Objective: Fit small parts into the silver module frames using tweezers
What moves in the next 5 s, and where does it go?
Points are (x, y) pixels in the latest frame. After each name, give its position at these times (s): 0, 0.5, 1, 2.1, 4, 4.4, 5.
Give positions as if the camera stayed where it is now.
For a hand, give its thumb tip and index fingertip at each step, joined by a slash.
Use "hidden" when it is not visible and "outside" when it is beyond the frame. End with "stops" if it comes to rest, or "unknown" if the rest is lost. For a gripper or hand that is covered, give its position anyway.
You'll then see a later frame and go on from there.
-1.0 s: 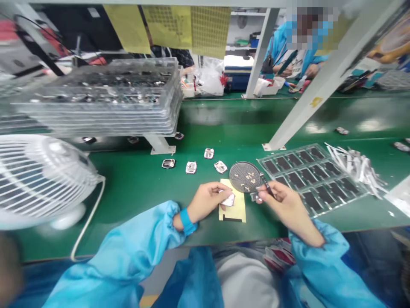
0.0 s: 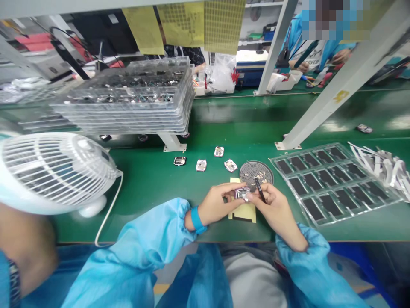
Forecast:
black tweezers: (260, 191) (257, 190) (255, 190) (264, 190) hidden hidden (294, 215)
silver module frame: (241, 194) (241, 193) (241, 194) (241, 197) hidden hidden (284, 201)
small black and silver circuit part: (243, 194) (241, 193) (241, 194) (241, 197) hidden hidden (284, 201)
right hand: (248, 197)/(255, 196) (243, 197)/(249, 188) (240, 195)/(247, 198) (252, 192)/(252, 191) unknown

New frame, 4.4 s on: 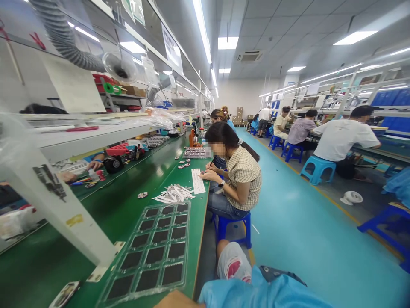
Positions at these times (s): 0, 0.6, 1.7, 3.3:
black tweezers: hidden outside outside (216, 212)
clear tray with black rectangles: (154, 248) (154, 248) (154, 248) (178, 189)

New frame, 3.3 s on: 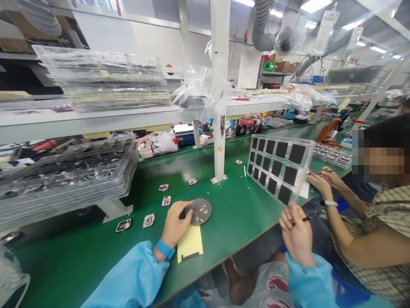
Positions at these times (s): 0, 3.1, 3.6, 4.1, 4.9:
black tweezers: (309, 217) hidden hidden (244, 215) (244, 215)
left hand: (190, 210)/(193, 204) (67, 176)/(86, 181) (84, 199)/(100, 197) (56, 169)/(80, 173) (59, 168)/(68, 170)

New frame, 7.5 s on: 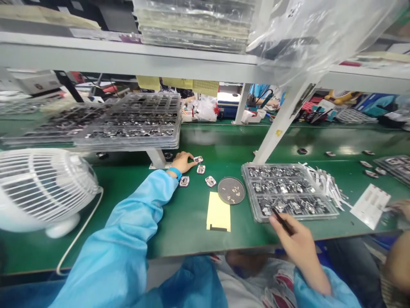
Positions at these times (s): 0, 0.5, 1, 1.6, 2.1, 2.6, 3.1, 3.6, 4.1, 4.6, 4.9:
black tweezers: (282, 222) (247, 214) (228, 211) (230, 212) (232, 209) (237, 208) (236, 211) (234, 211) (236, 209) stops
silver module frame: (198, 159) (194, 158) (192, 204) (198, 203) (195, 195) (200, 202) stops
left hand: (198, 163)/(194, 159) (197, 159)/(196, 154) (208, 202)/(214, 201) (209, 214)/(214, 206) (209, 204)/(212, 201) (214, 209)/(214, 206) (214, 211)/(215, 207) (213, 211)/(215, 207) (213, 206)/(216, 205) (213, 210)/(216, 204) (214, 213)/(217, 205)
right hand: (270, 220)/(270, 220) (240, 214)/(237, 221) (221, 214)/(222, 214) (219, 217)/(223, 215) (224, 213)/(227, 213) (229, 209)/(233, 208) (224, 213)/(226, 210) (223, 214)/(224, 209) (223, 214)/(225, 209) (227, 212)/(229, 211) (224, 210)/(227, 207)

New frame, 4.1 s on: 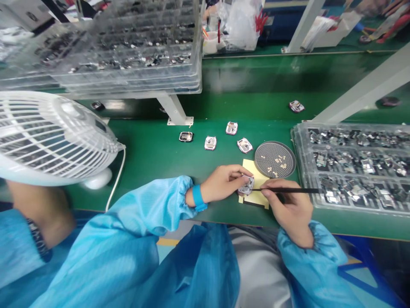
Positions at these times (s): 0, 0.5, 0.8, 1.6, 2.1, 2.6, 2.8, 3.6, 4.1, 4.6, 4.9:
black tweezers: (287, 190) (288, 189) (289, 189) (281, 180) (341, 156) (344, 172) (309, 197) (273, 190) (281, 187) (272, 189) (274, 188)
silver module frame: (247, 185) (246, 185) (247, 186) (248, 185) (247, 189) (247, 190) (248, 187) (253, 189) (253, 190) (254, 184) (255, 182)
small black and silver circuit part: hidden hidden hidden hidden hidden (324, 165) (286, 193) (259, 186) (262, 182) (255, 186) (255, 185)
left hand: (251, 180)/(253, 177) (252, 187)/(254, 177) (253, 190)/(255, 178) (247, 188)/(256, 180) (257, 187)/(253, 183) (255, 174)/(256, 184) (252, 173)/(257, 179) (256, 188)/(260, 183) (255, 185)/(258, 180) (251, 193)/(260, 174) (255, 192)/(259, 173)
right hand: (264, 191)/(268, 186) (271, 192)/(276, 191) (269, 189)/(275, 186) (264, 178)/(267, 180) (323, 160)/(329, 155) (320, 171)/(332, 170) (280, 194)/(287, 190) (259, 192)/(262, 200) (267, 189)/(269, 188) (259, 190)/(260, 202) (261, 189)/(263, 202)

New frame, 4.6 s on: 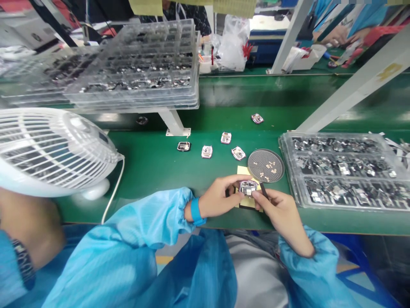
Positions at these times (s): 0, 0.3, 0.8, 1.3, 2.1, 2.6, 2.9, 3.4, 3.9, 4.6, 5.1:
black tweezers: (264, 192) (266, 190) (265, 189) (261, 184) (261, 187) (266, 191) (262, 193) (275, 173) (284, 194) (264, 196) (276, 194)
silver module frame: (248, 187) (248, 186) (249, 188) (251, 189) (248, 188) (245, 192) (242, 190) (236, 168) (215, 117) (209, 120) (209, 120)
silver module frame: (257, 118) (257, 118) (257, 118) (257, 118) (257, 118) (257, 118) (257, 118) (257, 118) (239, 118) (239, 191) (238, 190)
small black and silver circuit part: (249, 190) (249, 189) (249, 189) (251, 190) (248, 189) (245, 193) (243, 191) (237, 168) (224, 146) (209, 120) (209, 120)
left hand: (245, 196)/(253, 179) (249, 195)/(252, 178) (250, 194)/(256, 180) (252, 195)/(257, 182) (245, 192)/(251, 186) (243, 194)/(251, 189) (242, 193)/(251, 189) (233, 168)/(238, 159) (244, 123)/(235, 115) (246, 187)/(244, 184) (242, 188)/(244, 185)
right hand: (252, 193)/(254, 205) (254, 192)/(257, 204) (254, 191)/(257, 203) (249, 189)/(251, 185) (245, 188)/(249, 189) (256, 191)/(254, 188) (252, 194)/(250, 190) (265, 175)/(264, 174) (279, 191)/(271, 194) (255, 200)/(253, 198) (263, 195)/(263, 191)

